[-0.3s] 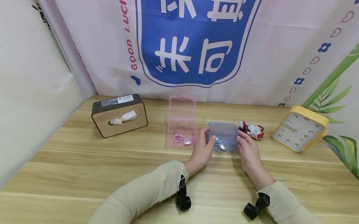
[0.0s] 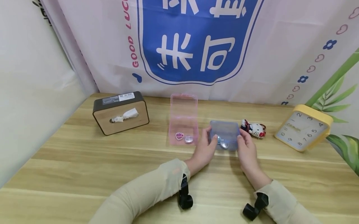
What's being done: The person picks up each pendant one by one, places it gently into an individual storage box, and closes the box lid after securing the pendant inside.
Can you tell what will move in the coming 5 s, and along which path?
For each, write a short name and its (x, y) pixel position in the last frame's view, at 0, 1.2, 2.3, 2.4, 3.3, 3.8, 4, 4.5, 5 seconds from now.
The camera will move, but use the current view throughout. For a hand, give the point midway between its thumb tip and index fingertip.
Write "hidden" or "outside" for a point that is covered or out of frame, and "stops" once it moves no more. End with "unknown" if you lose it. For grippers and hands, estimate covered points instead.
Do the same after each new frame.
left hand: (209, 130) (176, 120) (171, 128) (171, 128) (171, 128) (171, 128) (171, 128) (166, 118) (168, 121)
right hand: (234, 132) (213, 111) (192, 104) (192, 103) (191, 106) (195, 114) (193, 117) (191, 120) (193, 123)

